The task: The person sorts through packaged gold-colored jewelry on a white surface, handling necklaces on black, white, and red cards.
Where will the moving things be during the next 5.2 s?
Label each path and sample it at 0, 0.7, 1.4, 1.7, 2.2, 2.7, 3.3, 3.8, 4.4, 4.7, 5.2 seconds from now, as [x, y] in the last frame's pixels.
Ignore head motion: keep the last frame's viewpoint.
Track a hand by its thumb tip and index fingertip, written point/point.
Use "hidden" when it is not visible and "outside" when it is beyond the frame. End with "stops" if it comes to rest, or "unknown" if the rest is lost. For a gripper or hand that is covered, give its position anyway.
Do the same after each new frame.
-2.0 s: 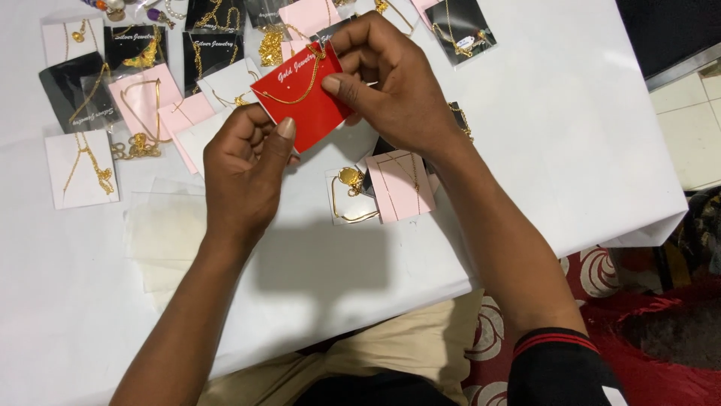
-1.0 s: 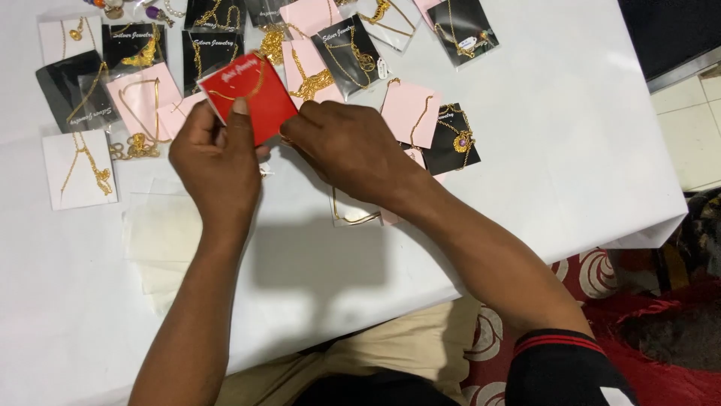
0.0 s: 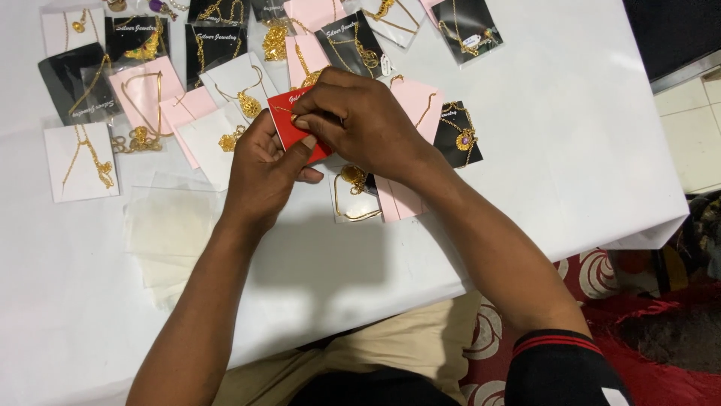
gold pendant with black stone: [296, 117] [297, 106] [297, 104] [291, 117] [294, 103] [293, 105] [294, 108] [296, 118] [303, 138] [307, 142] [294, 156]
left hand: [311, 138]/[309, 112] [296, 133]/[303, 112] [296, 130]/[300, 112] [302, 134]/[292, 116] [288, 115]/[294, 111] [297, 134]/[295, 118] [292, 121]/[294, 120] [300, 120]/[300, 119] [297, 126]/[300, 112] [284, 119]/[289, 112] [289, 120]/[300, 98]
right hand: [301, 119]/[298, 112] [302, 107]/[309, 105] [302, 104]/[309, 103] [299, 115]/[305, 114] [300, 103]/[306, 105] [301, 107]/[305, 106] [303, 108]/[310, 110] [305, 111]/[299, 110] [312, 139]/[282, 85] [332, 96]/[306, 53] [312, 127]/[298, 102]

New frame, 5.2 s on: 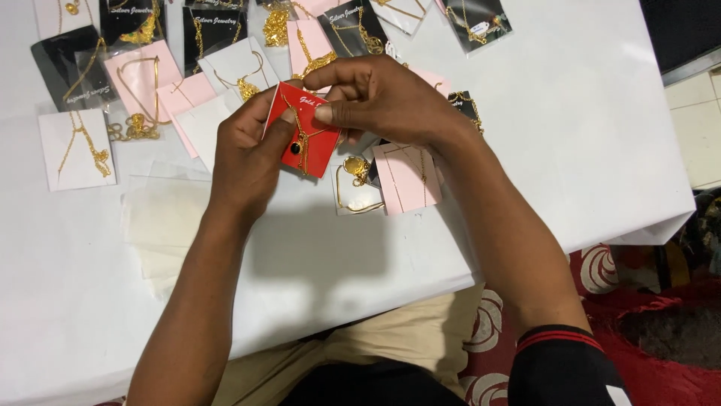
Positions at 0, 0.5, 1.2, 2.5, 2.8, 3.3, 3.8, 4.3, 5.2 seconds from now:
red jewelry card with gold chain: [304, 130] [276, 110] [277, 107] [269, 105] [275, 97] [273, 104] [262, 105] [267, 97] [284, 107]
gold pendant with black stone: [296, 147] [277, 128] [285, 122] [277, 125] [288, 115] [292, 120] [281, 115] [279, 108] [290, 103]
left hand: [291, 109]/[302, 87] [258, 91]/[270, 89] [256, 91]/[272, 86] [242, 90]/[256, 97] [280, 102]/[270, 82] [308, 118]/[241, 69] [285, 107]/[259, 94] [282, 105]/[263, 93] [295, 107]/[281, 78]
right hand: [315, 117]/[300, 91] [299, 122]/[311, 124] [300, 100]/[297, 111] [299, 105]/[311, 109] [303, 94]/[320, 97] [298, 100]/[322, 108] [295, 112]/[307, 111] [301, 95]/[324, 107] [295, 122]/[287, 101]

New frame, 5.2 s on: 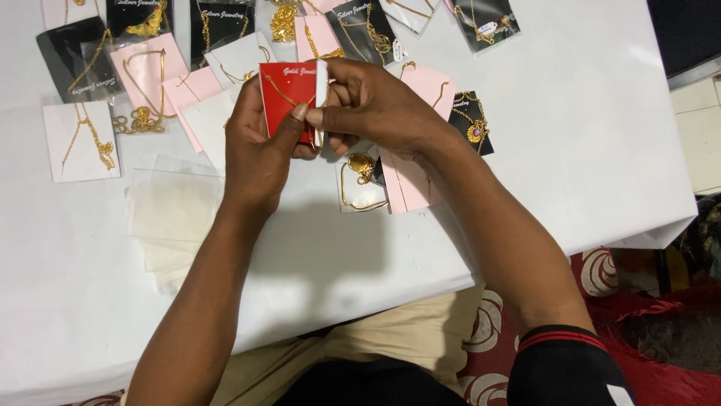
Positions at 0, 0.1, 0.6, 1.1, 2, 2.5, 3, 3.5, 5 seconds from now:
red jewelry card with gold chain: [292, 104] [299, 104] [309, 76] [338, 37] [336, 33] [329, 37] [316, 44] [335, 22] [332, 45]
gold pendant with black stone: [298, 100] [300, 99] [308, 96] [333, 58] [332, 59] [326, 62] [310, 77] [339, 45] hidden
clear plastic sleeve: hidden hidden hidden hidden [193, 215] [173, 212] [298, 126] [290, 95] [309, 147]
left hand: [303, 104]/[290, 74] [304, 107]/[277, 53] [240, 85]/[245, 50] [236, 198]/[192, 156] [188, 193]/[173, 183] [103, 159]/[142, 150] [257, 69]/[279, 71] [262, 84]/[268, 63] [314, 117]/[320, 125]
right hand: [303, 119]/[295, 97] [306, 125]/[301, 112] [314, 95]/[313, 94] [340, 55]/[344, 42] [338, 58]/[347, 56] [331, 62]/[333, 50] [314, 84]/[312, 70] [330, 57]/[336, 47] [339, 78]/[351, 54]

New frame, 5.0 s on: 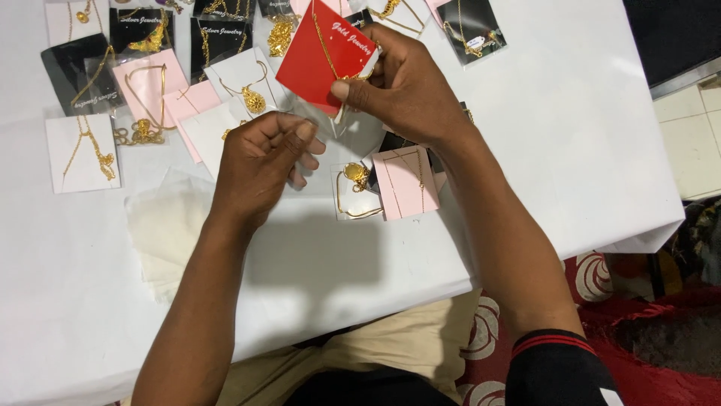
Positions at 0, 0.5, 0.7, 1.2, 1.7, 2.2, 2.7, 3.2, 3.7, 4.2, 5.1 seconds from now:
red jewelry card with gold chain: [326, 59] [329, 71] [331, 63] [326, 90] [312, 100] [299, 94] [304, 95] [308, 104] [312, 121] [307, 125] [304, 99]
gold pendant with black stone: hidden hidden hidden hidden [331, 119] [318, 112] [325, 112] [323, 124] [332, 134] [321, 140] hidden
left hand: [309, 127]/[315, 135] [300, 119]/[305, 131] [299, 118]/[304, 128] [305, 124]/[305, 135] [307, 128]/[317, 125] [298, 120]/[307, 110] [306, 125]/[313, 116] [305, 119]/[305, 120] [302, 120]/[313, 119] [296, 120]/[310, 114] [356, 154]/[304, 95]
right hand: [332, 89]/[344, 67] [343, 81]/[343, 75] [343, 76]/[346, 75] [334, 103]/[341, 101] [354, 58]/[328, 81] [334, 70]/[341, 91] [342, 53]/[331, 72] [329, 90]/[350, 97] [330, 96]/[326, 94] [350, 53]/[313, 68] [317, 79]/[323, 89]

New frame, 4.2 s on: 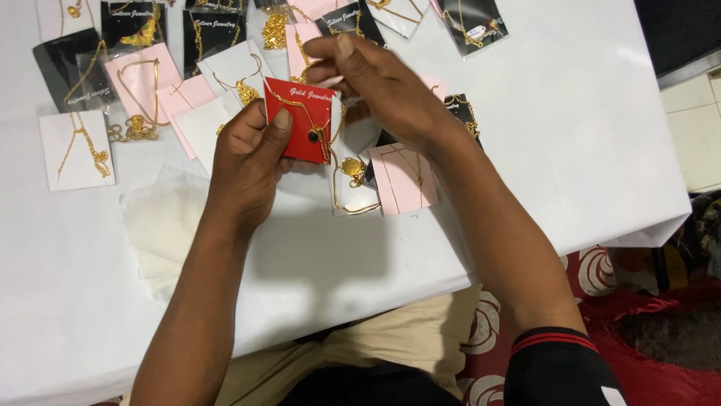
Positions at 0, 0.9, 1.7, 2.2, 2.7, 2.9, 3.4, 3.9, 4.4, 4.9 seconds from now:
red jewelry card with gold chain: [300, 121] [296, 93] [293, 104] [296, 108] [310, 114] [310, 115] [302, 126] [308, 133] [318, 133] [296, 128]
clear plastic sleeve: [297, 151] hidden [298, 153] [297, 151] [309, 153] [310, 154] [302, 153] [306, 152] [312, 150] [297, 146]
left hand: [288, 115]/[303, 109] [351, 149]/[296, 90] [268, 108]/[277, 96] [275, 112]/[280, 98] [289, 115]/[293, 123] [291, 115]/[296, 128] [280, 110]/[290, 102] [289, 116]/[303, 100] [296, 116]/[295, 109] [267, 109]/[265, 105]
right hand: [340, 45]/[305, 61] [308, 73]/[315, 83] [320, 105]/[324, 71] [328, 71]/[334, 72] [312, 81]/[314, 57] [312, 78]/[314, 50] [317, 118]/[306, 84] [319, 123]/[314, 106] [305, 129]/[328, 128] [309, 99]/[312, 77]

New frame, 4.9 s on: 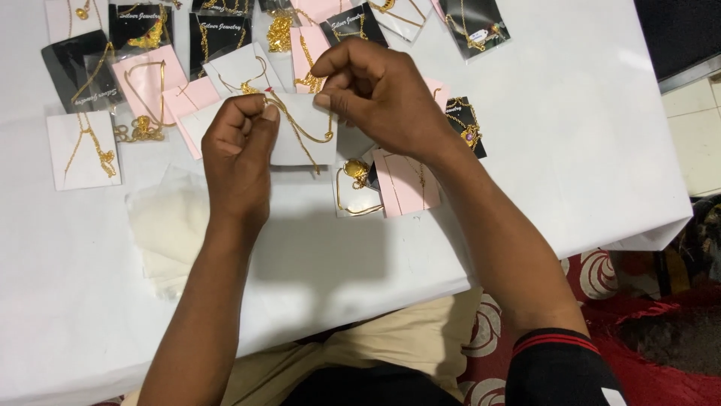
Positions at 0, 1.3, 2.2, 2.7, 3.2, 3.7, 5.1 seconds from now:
red jewelry card with gold chain: [302, 129] [302, 111] [311, 128] [301, 125] [297, 127] [308, 135] [294, 102]
gold pendant with black stone: hidden [329, 128] [335, 136] [326, 134] [320, 137] [325, 148] hidden
clear plastic sleeve: [302, 147] [301, 135] [310, 140] [300, 136] [296, 135] [307, 141] [294, 108]
left hand: [273, 110]/[271, 106] [279, 110]/[286, 106] [295, 118]/[301, 111] [284, 115]/[292, 110] [279, 113]/[288, 108] [289, 116]/[293, 103] [247, 101]/[241, 94]
right hand: [315, 100]/[319, 78] [313, 90]/[309, 74] [320, 95]/[327, 100] [314, 105]/[312, 81] [313, 109]/[316, 101] [323, 104]/[336, 114] [319, 93]/[323, 89]

